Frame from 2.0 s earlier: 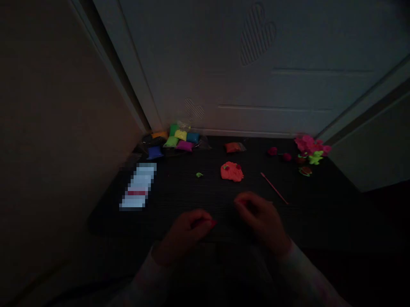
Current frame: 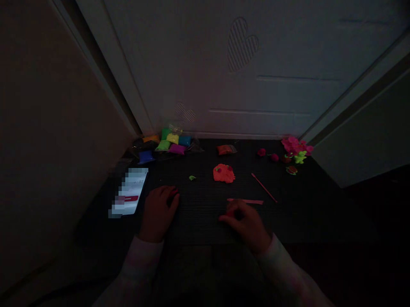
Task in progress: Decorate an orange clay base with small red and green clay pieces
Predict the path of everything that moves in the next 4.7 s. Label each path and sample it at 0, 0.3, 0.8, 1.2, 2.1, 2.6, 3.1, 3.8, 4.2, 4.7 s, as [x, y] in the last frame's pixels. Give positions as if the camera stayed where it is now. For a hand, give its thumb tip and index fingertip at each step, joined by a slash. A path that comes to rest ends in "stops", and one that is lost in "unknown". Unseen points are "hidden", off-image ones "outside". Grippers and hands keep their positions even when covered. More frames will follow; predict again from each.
right hand: [220, 216]/[225, 217] [228, 206]/[220, 208] [226, 208]/[222, 207] [227, 210]/[234, 217] [217, 215]/[213, 211] [208, 234]/[205, 211] [202, 238]/[201, 210] [220, 218]/[218, 196] [189, 218]/[187, 191] [188, 222]/[187, 194]

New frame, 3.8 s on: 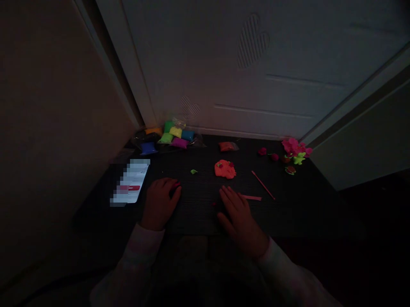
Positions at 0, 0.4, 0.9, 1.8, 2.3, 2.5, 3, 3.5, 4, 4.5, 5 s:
small red clay piece: hidden hidden hidden hidden hidden hidden hidden hidden hidden [218, 207] [206, 194]
right hand: [221, 211]/[219, 190] [190, 209]/[189, 184] [190, 213]/[189, 186] [189, 216]/[187, 188] [184, 225]/[180, 195] [184, 226]/[179, 197] [188, 216]/[185, 188] [193, 219]/[190, 190] [193, 221]/[189, 192] [217, 174]/[213, 168] [207, 194]/[215, 197]

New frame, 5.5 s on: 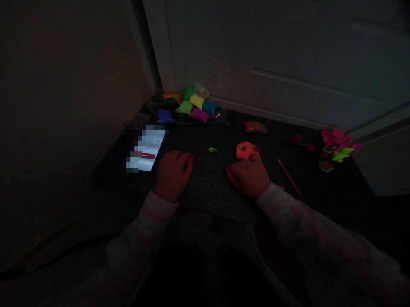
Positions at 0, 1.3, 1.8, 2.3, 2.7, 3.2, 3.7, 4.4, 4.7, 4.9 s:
small red clay piece: [226, 169] [237, 196] [220, 175] [218, 174] [221, 179] [219, 177] [219, 176] [231, 193] [237, 201] [237, 201]
right hand: [224, 174]/[230, 179] [232, 163]/[240, 173] [220, 175]/[227, 180] [219, 175]/[225, 179] [220, 179]/[227, 183] [220, 177]/[227, 182] [220, 176]/[227, 180] [218, 171]/[224, 174] [243, 172]/[239, 168] [218, 200]/[215, 174]

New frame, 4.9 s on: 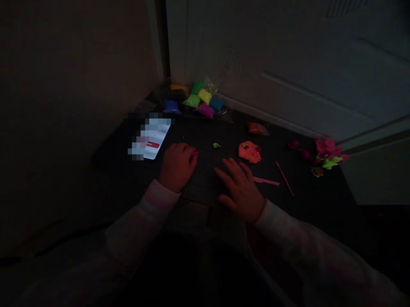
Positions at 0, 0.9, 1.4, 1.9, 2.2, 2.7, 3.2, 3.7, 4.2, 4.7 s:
small red clay piece: [237, 195] [237, 195] [237, 195] [237, 195] [237, 195] [237, 195] [237, 185] [232, 179] hidden hidden
pink plastic clay knife: [263, 181] [263, 181] [263, 181] [263, 181] [263, 181] [263, 181] [266, 180] [247, 184] [240, 185] [238, 186]
left hand: [196, 155]/[196, 151] [196, 156]/[196, 151] [197, 156]/[196, 152] [196, 156]/[196, 152] [197, 156]/[196, 151] [204, 158]/[201, 149] [232, 186]/[233, 186] [219, 182]/[228, 178] [221, 187]/[229, 183] [223, 193]/[229, 185]
right hand: [220, 192]/[219, 168] [204, 182]/[205, 158] [205, 184]/[206, 160] [203, 181]/[205, 157] [204, 182]/[206, 159] [278, 166]/[271, 155] [264, 183]/[263, 184] [253, 195]/[243, 187] [246, 196]/[236, 186] [244, 198]/[235, 188]

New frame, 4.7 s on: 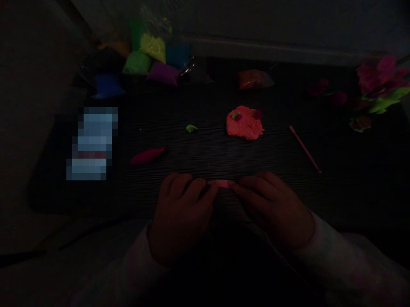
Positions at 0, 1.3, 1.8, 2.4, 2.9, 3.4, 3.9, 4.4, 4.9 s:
small red clay piece: hidden [227, 182] [234, 176] [238, 176] [235, 182] [214, 167] [219, 176] stops
pink plastic clay knife: [231, 184] [236, 179] [248, 177] [255, 177] [250, 176] [272, 164] [252, 172] [248, 168] [236, 177]
left hand: [211, 199]/[218, 185] [206, 188]/[214, 171] [229, 185]/[230, 170] [235, 189]/[234, 194] [239, 184]/[239, 183] [214, 174]/[216, 170] [205, 191]/[210, 177] [196, 188]/[202, 177] [194, 188]/[200, 176]
right hand: [243, 197]/[228, 185] [248, 188]/[234, 178] [254, 188]/[241, 181] [263, 189]/[251, 176] [262, 190]/[248, 176] [280, 180]/[271, 166] [266, 186]/[250, 171] [263, 184]/[248, 172] [244, 176]/[239, 178]

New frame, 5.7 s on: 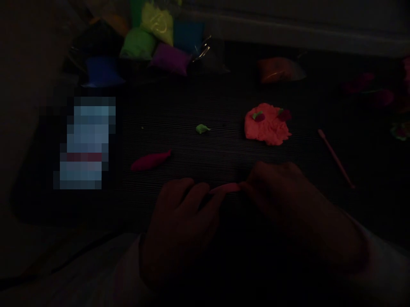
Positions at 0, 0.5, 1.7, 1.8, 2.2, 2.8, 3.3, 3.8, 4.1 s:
pink plastic clay knife: [240, 187] [251, 201] [248, 184] [248, 184] [258, 178] [249, 185] [235, 190] [231, 191] [249, 184]
left hand: [214, 205]/[228, 188] [206, 201]/[214, 186] [218, 206]/[226, 188] [214, 204]/[220, 188] [213, 202]/[217, 186] [207, 199]/[214, 181] [205, 202]/[216, 187] [210, 203]/[218, 190] [205, 200]/[212, 181]
right hand: [244, 183]/[250, 190] [265, 200]/[260, 204] [271, 197]/[251, 186] [271, 198]/[251, 186] [269, 186]/[260, 184] [258, 186]/[254, 189] [255, 213]/[235, 198] [251, 210]/[232, 197] [265, 204]/[247, 187]

